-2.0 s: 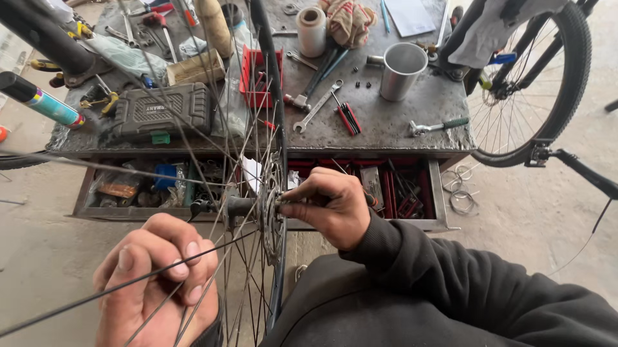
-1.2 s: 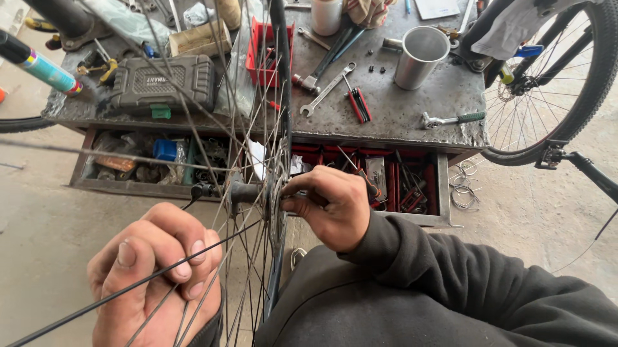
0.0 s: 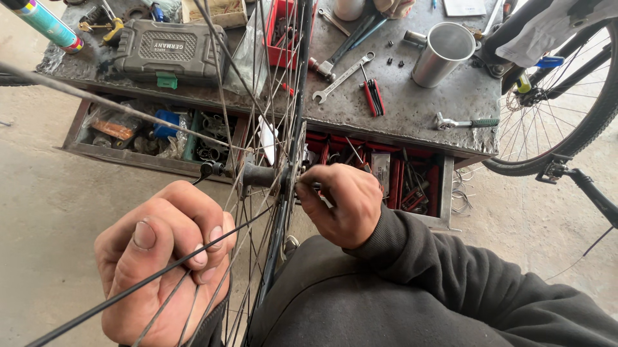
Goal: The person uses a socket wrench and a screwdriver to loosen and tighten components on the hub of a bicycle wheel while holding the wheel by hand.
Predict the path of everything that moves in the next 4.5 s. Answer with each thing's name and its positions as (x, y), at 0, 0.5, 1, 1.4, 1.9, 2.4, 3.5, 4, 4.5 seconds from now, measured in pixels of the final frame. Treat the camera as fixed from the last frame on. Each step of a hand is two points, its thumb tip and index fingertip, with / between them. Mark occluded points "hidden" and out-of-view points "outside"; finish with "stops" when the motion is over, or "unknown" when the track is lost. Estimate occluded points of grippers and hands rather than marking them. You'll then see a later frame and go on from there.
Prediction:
black spoked bicycle wheel with disc rotor: (266, 176) (264, 176) (264, 176) (272, 173) (305, 167) (253, 165) (260, 180) stops
left hand: (155, 227)/(192, 270) (153, 232)/(197, 270) (154, 231)/(189, 272) (157, 226)/(201, 269) (210, 234)/(202, 266) (191, 78)/(208, 87) (216, 152)/(233, 162) stops
right hand: (300, 186)/(306, 176) (300, 185)/(304, 181) (300, 185)/(305, 179) (374, 197)/(363, 191) (326, 211)/(324, 204) (314, 212)/(312, 201) (288, 203)/(291, 199) (298, 195)/(297, 192) (296, 197)/(299, 201)

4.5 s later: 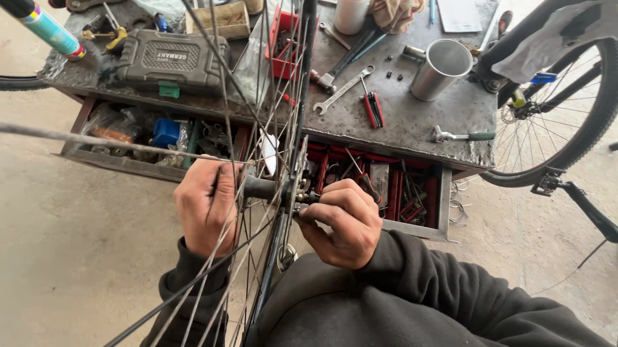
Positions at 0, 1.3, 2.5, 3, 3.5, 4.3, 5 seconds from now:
green-handled ratchet socket wrench: (464, 137) (464, 137) (441, 140) (337, 157) (334, 171) (336, 150) (341, 149)
left hand: (225, 162)/(238, 171) (221, 163)/(236, 176) (227, 168)/(243, 178) (229, 168)/(242, 180) (231, 166)/(242, 182) (230, 167)/(241, 183) (234, 166)/(239, 186)
right hand: (301, 208)/(304, 213) (293, 213)/(293, 206) (415, 146)/(413, 135) (329, 218)/(321, 195) (327, 214)/(323, 182) (318, 228)/(314, 192) (327, 173)/(363, 84)

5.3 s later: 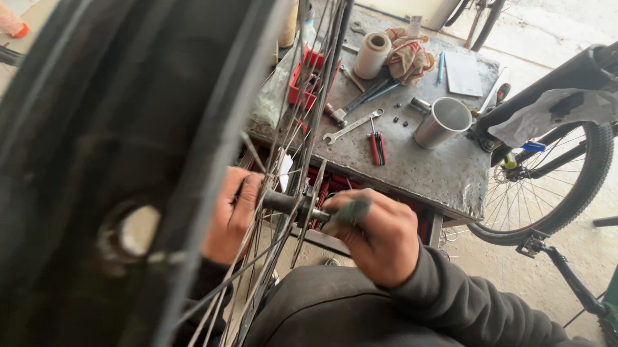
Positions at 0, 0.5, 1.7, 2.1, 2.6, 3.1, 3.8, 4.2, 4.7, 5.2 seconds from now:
black spoked bicycle wheel with disc rotor: (282, 202) (295, 198) (299, 271) (308, 296) (289, 306) (296, 300) (291, 297) outside outside (288, 283)
green-handled ratchet socket wrench: (345, 215) (337, 179) (313, 305) (283, 300) (275, 333) (310, 334) (307, 342) outside outside (355, 334)
left hand: (254, 177)/(263, 189) (226, 330)/(265, 308) outside outside/(167, 335) (215, 315)/(221, 309) (305, 305)/(306, 299) (307, 307)/(305, 304) outside outside outside/(389, 345)
right hand: (326, 223)/(327, 211) (333, 207)/(323, 200) (348, 320)/(342, 321) (302, 315)/(305, 313) (282, 330)/(285, 316) (309, 342)/(320, 315) (312, 316)/(306, 322) outside outside (246, 307)/(234, 285)

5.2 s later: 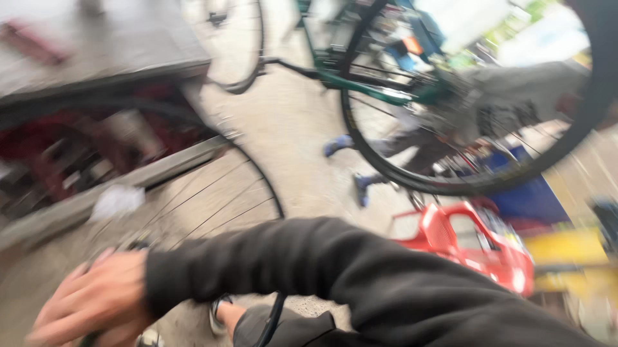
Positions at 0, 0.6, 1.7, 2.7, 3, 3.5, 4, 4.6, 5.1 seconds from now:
black spoked bicycle wheel with disc rotor: (116, 265) (98, 271) (109, 275) (105, 278) stops
green-handled ratchet socket wrench: (209, 213) (58, 246) (131, 232) (182, 254) (185, 249) (183, 259) (157, 294) (186, 237) (195, 238)
left hand: (252, 212)/(247, 201) (117, 279)/(118, 273) (142, 265)/(130, 264) (137, 264)/(126, 266) (139, 263)/(126, 266) (136, 264)/(125, 266) (127, 267)/(124, 266) (135, 266)/(125, 266) (133, 266)/(122, 266)
right hand: (93, 334)/(35, 342) (27, 260)/(59, 241) (111, 245)/(131, 238) (183, 272)/(176, 256) (198, 266)/(182, 243) (210, 277)/(187, 244) (185, 325)/(174, 298) (202, 247)/(209, 231) (209, 247)/(209, 238)

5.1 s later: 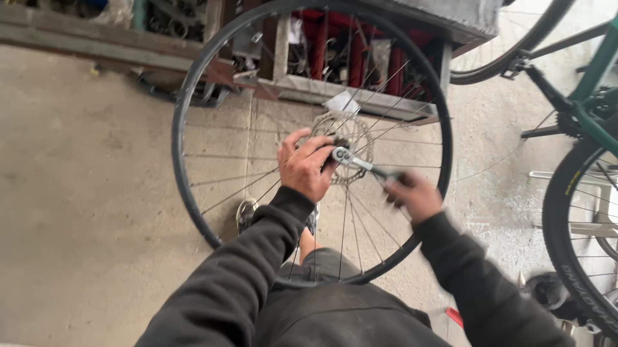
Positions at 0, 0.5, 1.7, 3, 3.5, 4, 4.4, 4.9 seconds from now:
black spoked bicycle wheel with disc rotor: (317, 147) (319, 153) (298, 127) outside outside outside outside outside
green-handled ratchet socket wrench: (373, 170) (335, 187) (429, 186) (441, 190) (448, 215) (441, 170) (443, 160) (455, 211)
left hand: (336, 155)/(333, 150) (266, 153)/(262, 137) (116, 161)/(115, 171) unknown
right hand: (379, 185)/(380, 179) (332, 190)/(325, 198) (424, 197)/(420, 191) (443, 183)/(432, 188) (452, 196)/(439, 211) (434, 178)/(431, 175) (439, 178)/(442, 179) (454, 199)/(439, 213)

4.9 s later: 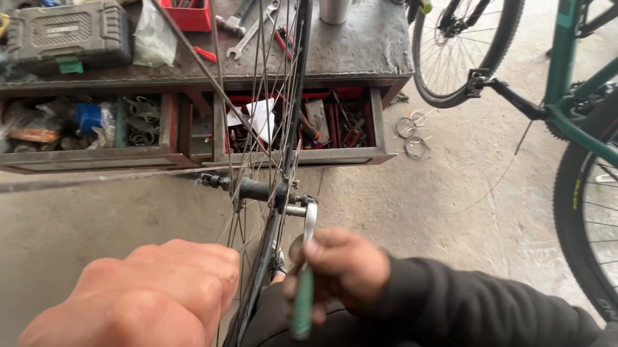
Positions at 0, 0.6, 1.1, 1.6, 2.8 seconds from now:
black spoked bicycle wheel with disc rotor: (259, 191) (234, 192) (252, 192) (253, 194) (237, 167)
green-handled ratchet socket wrench: (306, 260) (307, 214) (310, 225) (304, 262) (295, 237)
left hand: (163, 333)/outside (152, 345)/outside outside outside (169, 286)/(121, 312)
right hand: (299, 250)/(295, 264) (309, 223)/(309, 228) (321, 238)/(294, 236) (297, 253)/(293, 263) (305, 229)/(294, 271)

